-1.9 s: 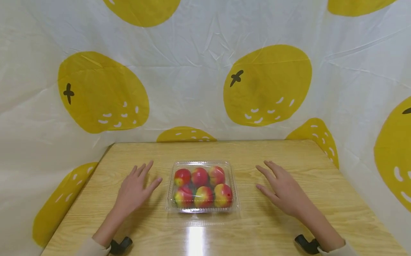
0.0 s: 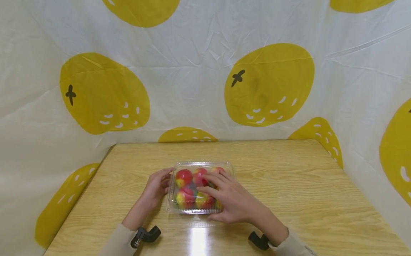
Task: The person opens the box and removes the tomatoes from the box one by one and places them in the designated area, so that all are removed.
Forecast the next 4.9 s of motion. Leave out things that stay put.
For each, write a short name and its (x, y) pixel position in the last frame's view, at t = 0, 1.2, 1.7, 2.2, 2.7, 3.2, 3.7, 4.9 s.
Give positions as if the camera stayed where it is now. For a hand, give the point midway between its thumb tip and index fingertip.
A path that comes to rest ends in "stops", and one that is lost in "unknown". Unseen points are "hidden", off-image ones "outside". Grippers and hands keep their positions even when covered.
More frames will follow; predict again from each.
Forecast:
left hand: (177, 171) (177, 173) (177, 177) (174, 183) (174, 191) (173, 202) (176, 201) (176, 205)

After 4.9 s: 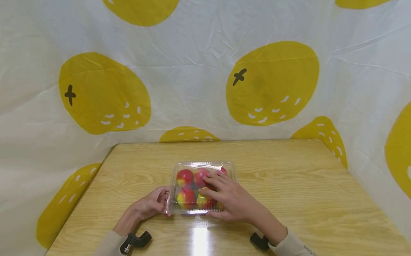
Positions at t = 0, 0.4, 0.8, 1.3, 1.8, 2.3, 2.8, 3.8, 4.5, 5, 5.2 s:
left hand: (177, 206) (178, 204) (176, 201) (176, 191) (175, 179) (176, 179) stops
right hand: (207, 205) (207, 205) (207, 204) (207, 203) (207, 202) (207, 203) (209, 203) (218, 200) (220, 198) stops

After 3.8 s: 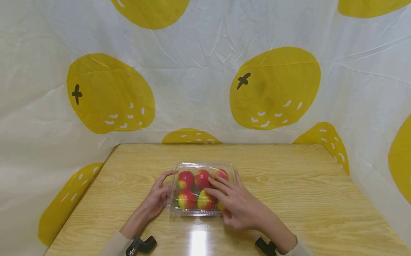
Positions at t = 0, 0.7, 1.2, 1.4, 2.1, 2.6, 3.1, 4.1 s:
right hand: (220, 202) (221, 200) (223, 200) (223, 199) (225, 197) (225, 197) (225, 196) (226, 187)

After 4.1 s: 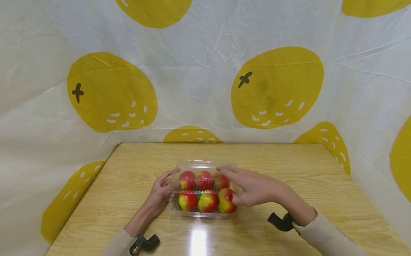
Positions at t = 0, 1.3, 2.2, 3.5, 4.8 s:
clear plastic clamshell box: (205, 188) (206, 184) (205, 181) (205, 177) (205, 176)
right hand: (228, 186) (228, 158) (228, 146) (234, 135) (237, 132)

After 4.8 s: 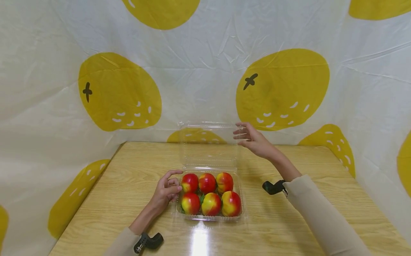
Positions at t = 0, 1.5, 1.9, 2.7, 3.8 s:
right hand: (242, 134) (241, 142) (240, 143) (238, 145) (239, 149)

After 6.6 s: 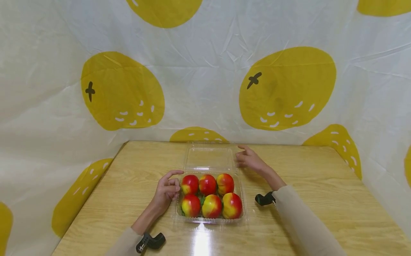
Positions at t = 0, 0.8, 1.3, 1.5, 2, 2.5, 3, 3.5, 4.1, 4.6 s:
right hand: (242, 151) (238, 158) (230, 172) (227, 175) (225, 179) (224, 183) (225, 184) (227, 182) (229, 178) (229, 176)

